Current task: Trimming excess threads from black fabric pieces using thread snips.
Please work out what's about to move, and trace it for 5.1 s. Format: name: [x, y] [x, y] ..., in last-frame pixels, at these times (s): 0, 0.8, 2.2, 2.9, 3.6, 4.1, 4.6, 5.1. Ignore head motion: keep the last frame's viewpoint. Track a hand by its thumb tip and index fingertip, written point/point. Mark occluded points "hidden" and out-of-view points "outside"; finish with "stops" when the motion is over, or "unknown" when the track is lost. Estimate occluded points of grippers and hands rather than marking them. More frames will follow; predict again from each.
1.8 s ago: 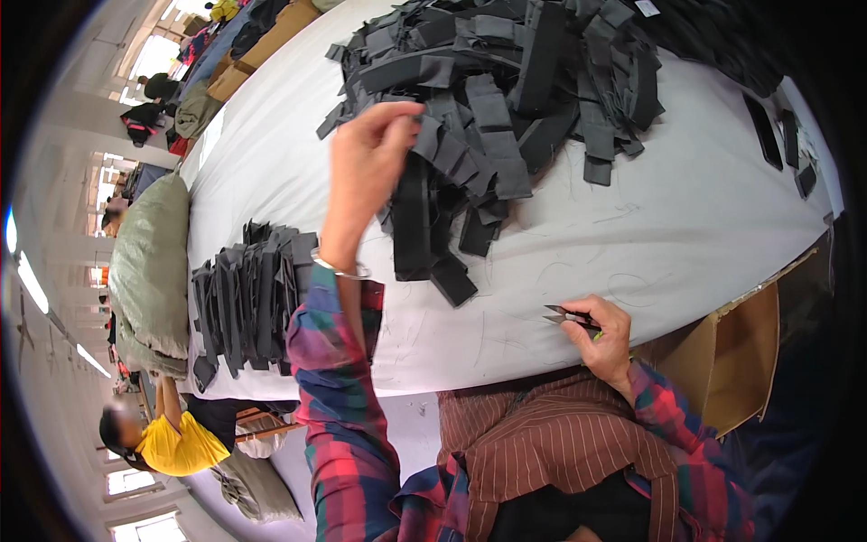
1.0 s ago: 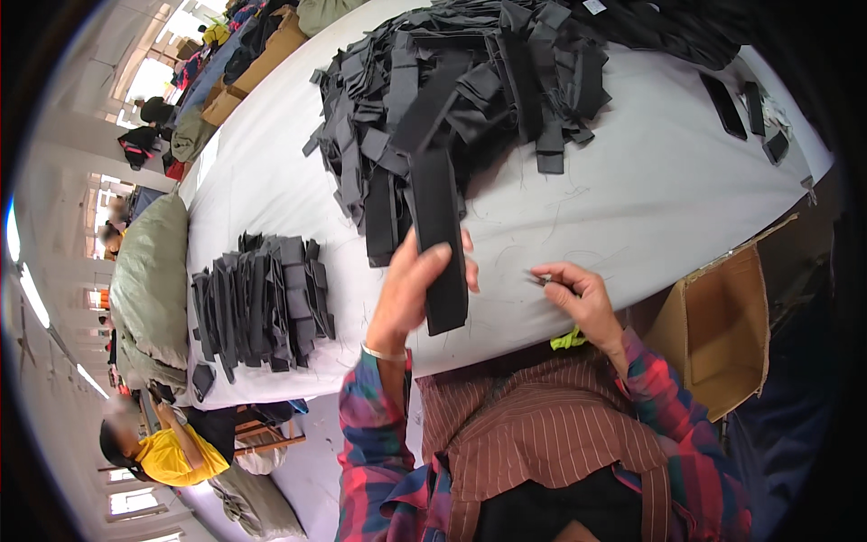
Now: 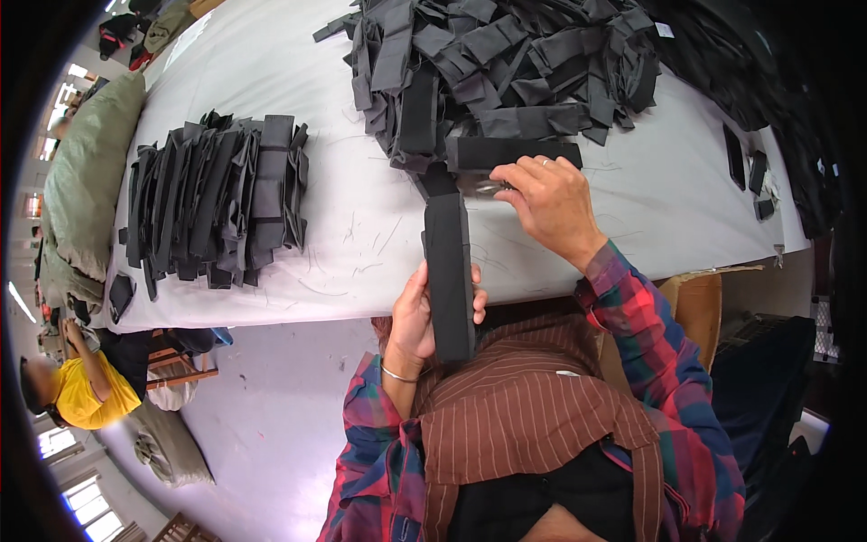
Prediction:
thread snips: [499, 186] [525, 215] [489, 260] [506, 275] [485, 274] [466, 299] [459, 218] [496, 222]
black fabric strip with sewn loops: [448, 276] [437, 298] [453, 303] [417, 286] [414, 291] [396, 287] [427, 304] [460, 287]
left hand: [418, 260]/[467, 256] [401, 278]/[449, 270] [425, 282]/[455, 265] [397, 263]/[426, 259] [397, 268]/[421, 254] [396, 267]/[394, 241] [422, 292]/[443, 294] [441, 294]/[437, 244]
right hand: [503, 193]/[501, 177] [515, 223]/[514, 207] [483, 269]/[485, 252] [489, 282]/[486, 264] [475, 284]/[472, 271] [451, 320]/[447, 284] [441, 243]/[437, 208] [476, 245]/[479, 240]

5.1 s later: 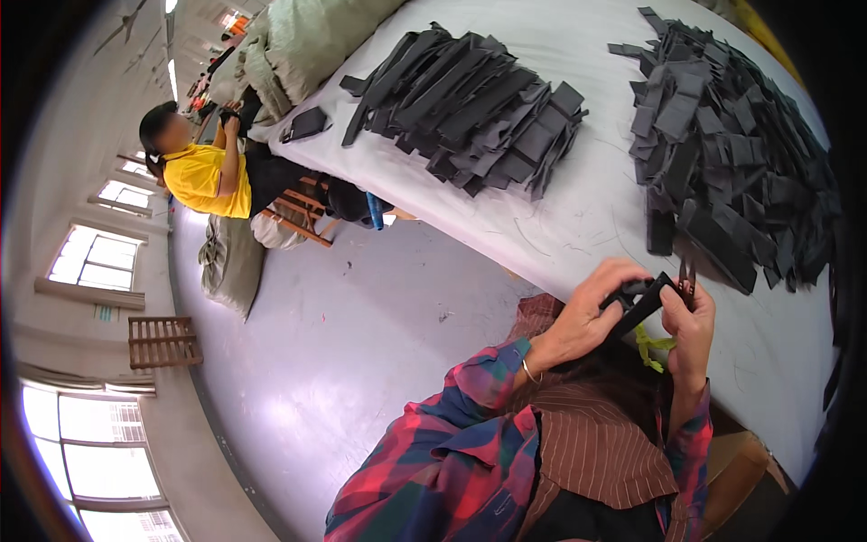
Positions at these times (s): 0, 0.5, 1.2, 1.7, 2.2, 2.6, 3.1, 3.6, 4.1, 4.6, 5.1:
thread snips: [687, 282] [666, 290] [665, 304] [703, 287] [663, 305] [671, 312] [683, 299] [690, 301] [662, 323] [638, 320] [666, 305]
black fabric strip with sewn loops: [634, 312] [589, 337] [583, 348] [589, 346] [585, 344] [602, 346] [603, 341] [630, 316] [651, 275] [640, 296] [630, 301]
left hand: [617, 307]/[643, 267] [625, 312]/[633, 277] [620, 328]/[638, 291] [625, 329]/[643, 299] [625, 323]/[644, 292] [637, 325]/[650, 308] [633, 320]/[645, 302] [640, 316]/[647, 248] [647, 258]/[633, 256] [650, 276]/[641, 296] [637, 285]/[641, 291]
right hand: [664, 288]/[667, 287] [652, 296]/[659, 276] [657, 309]/[666, 293] [687, 289]/[690, 263] [659, 311]/[665, 296] [659, 320]/[671, 300] [668, 304]/[680, 290] [684, 303]/[698, 303] [661, 318]/[664, 307] [646, 318]/[648, 305] [653, 312]/[665, 299]

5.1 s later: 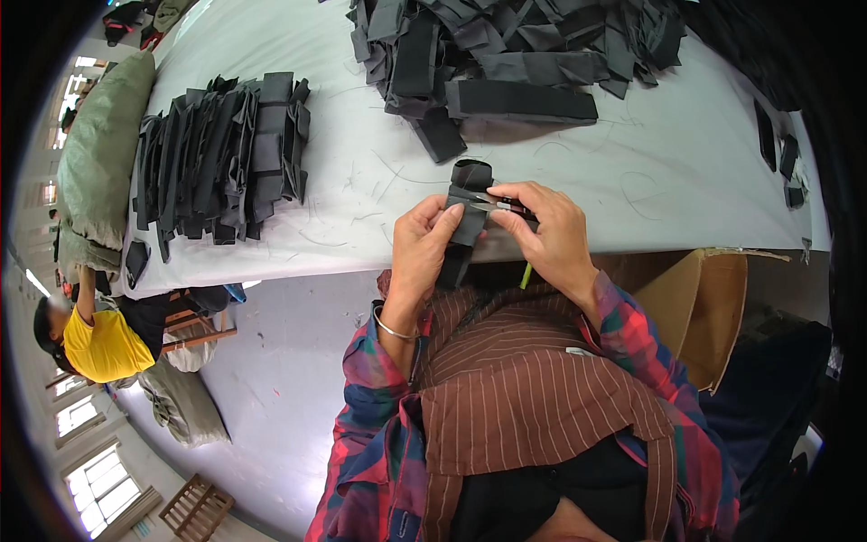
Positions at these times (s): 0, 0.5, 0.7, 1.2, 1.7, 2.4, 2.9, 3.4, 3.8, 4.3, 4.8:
thread snips: [501, 205] [490, 202] [502, 195] [533, 178] [524, 218] [550, 253] [493, 249] [513, 238] [535, 207] [533, 228] [554, 201]
black fabric strip with sewn loops: [465, 224] [466, 227] [470, 228] [460, 204] [479, 226] [463, 208] [459, 207] [494, 194] [512, 203] [502, 197] [476, 207]
left hand: [459, 204]/[471, 205] [462, 214]/[474, 211] [464, 217]/[474, 215] [438, 243]/[428, 210] [476, 247]/[477, 218] [468, 230]/[472, 211] [466, 239]/[468, 231] [480, 238]/[463, 190] [502, 249]/[492, 199] [494, 224]/[478, 181] [490, 244]/[461, 178]
right hand: [491, 221]/[497, 199] [487, 206]/[489, 198] [488, 203]/[493, 189] [496, 190]/[509, 191] [494, 225]/[498, 218] [515, 273]/[512, 250] [480, 276]/[480, 226] [492, 234]/[494, 208] [523, 224]/[523, 184] [524, 236]/[510, 197] [536, 210]/[525, 197]

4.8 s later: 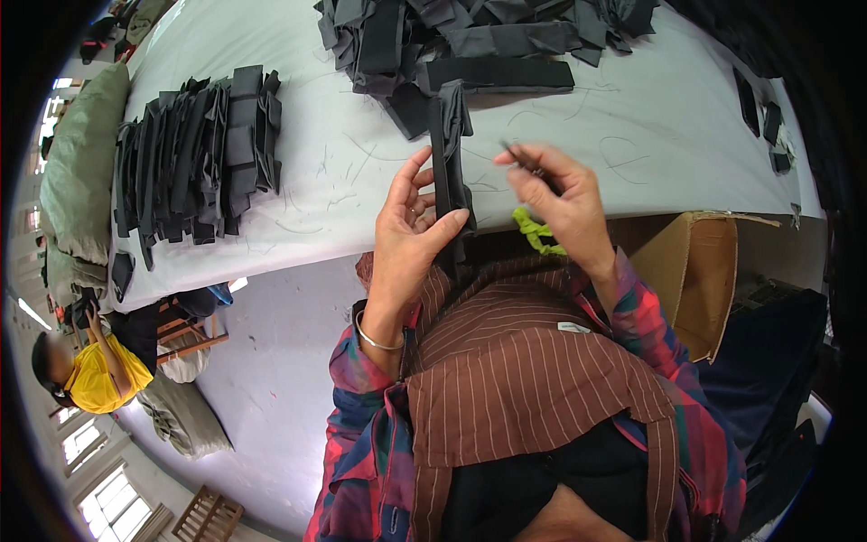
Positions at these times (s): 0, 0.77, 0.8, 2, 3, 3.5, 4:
thread snips: [530, 165] [483, 184] [485, 181] [486, 212] [492, 172] [483, 180] [505, 180]
black fabric strip with sewn loops: [450, 179] [442, 178] [443, 175] [435, 182] [456, 202] [449, 215] [442, 205]
left hand: [467, 215]/[433, 151] [411, 194]/[442, 155] [411, 192]/[440, 154] [410, 187]/[421, 148] [447, 211]/[459, 195] [440, 196]/[453, 211] [433, 198]/[445, 193]
right hand: [511, 175]/[499, 164] [461, 204]/[457, 170] [460, 202]/[457, 170] [485, 221]/[485, 205] [478, 181]/[485, 202] [456, 187]/[459, 177] [481, 190]/[479, 175]

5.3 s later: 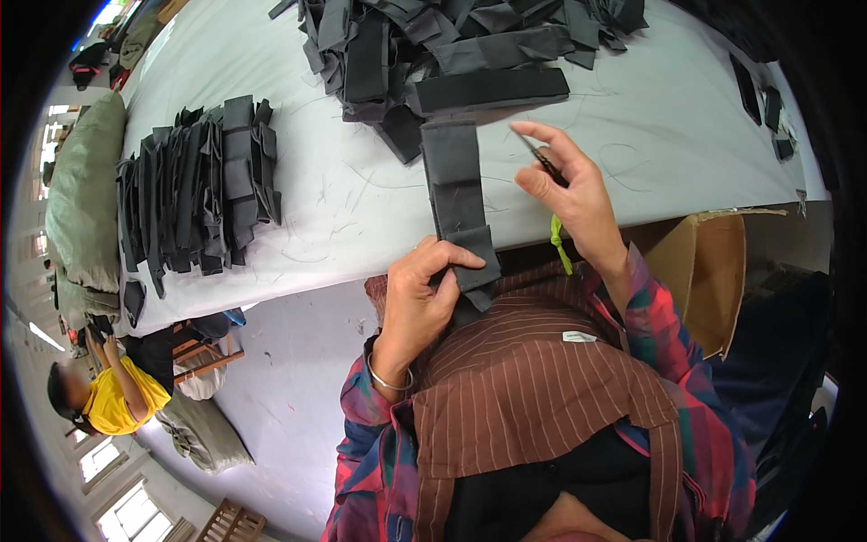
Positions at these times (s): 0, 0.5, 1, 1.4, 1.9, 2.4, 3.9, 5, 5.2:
thread snips: [543, 161] [551, 205] [497, 190] [468, 204] [481, 184] [462, 242] [453, 247] [429, 289] [435, 285]
black fabric strip with sewn loops: [459, 210] [471, 205] [441, 235] [455, 295] [430, 283] [422, 284] [426, 284] [424, 297] [430, 296]
left hand: [448, 275]/[472, 262] [396, 238]/[420, 206] [460, 244]/[433, 167] [422, 225]/[434, 200] [377, 207]/[396, 210] [360, 216]/[383, 204] [365, 213]/[400, 211] [359, 222]/[376, 221] [370, 218]/[382, 223]
right hand: [515, 168]/[513, 135] [507, 219]/[495, 209] [463, 230]/[447, 207] [457, 217]/[444, 201] [456, 203]/[459, 177] [463, 250]/[458, 232] [459, 257]/[451, 238] [435, 294]/[433, 278] [439, 295]/[435, 277]

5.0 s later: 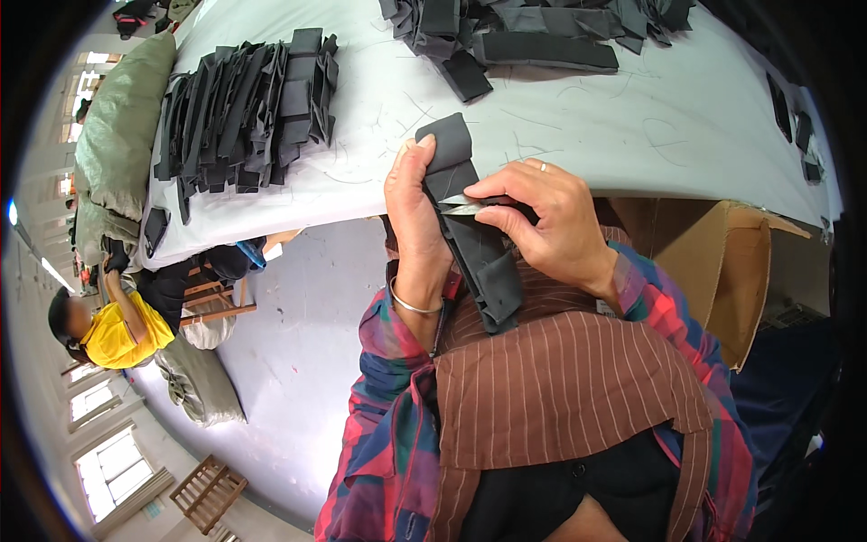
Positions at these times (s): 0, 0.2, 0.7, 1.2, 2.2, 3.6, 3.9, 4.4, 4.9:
thread snips: [478, 206] [484, 203] [484, 198] [492, 194] [515, 164] [535, 203] [510, 181] [519, 95] [466, 69]
black fabric strip with sewn loops: [467, 225] [473, 224] [475, 220] [471, 223] [475, 228] [481, 259] [478, 262] [478, 202] [472, 155]
left hand: [415, 140]/[430, 144] [426, 139]/[436, 146] [443, 130]/[436, 162] [439, 137]/[429, 171] [434, 146]/[453, 142] [487, 222]/[455, 188] [469, 218]/[441, 197] [460, 137]/[447, 135] [461, 98]/[451, 103]
right hand: [483, 214]/[484, 195] [486, 215]/[486, 193] [492, 209]/[489, 188] [503, 205]/[507, 189] [507, 176]/[508, 149] [505, 221]/[513, 216] [483, 195]/[495, 198] [487, 101]/[496, 112] [478, 79]/[472, 59]

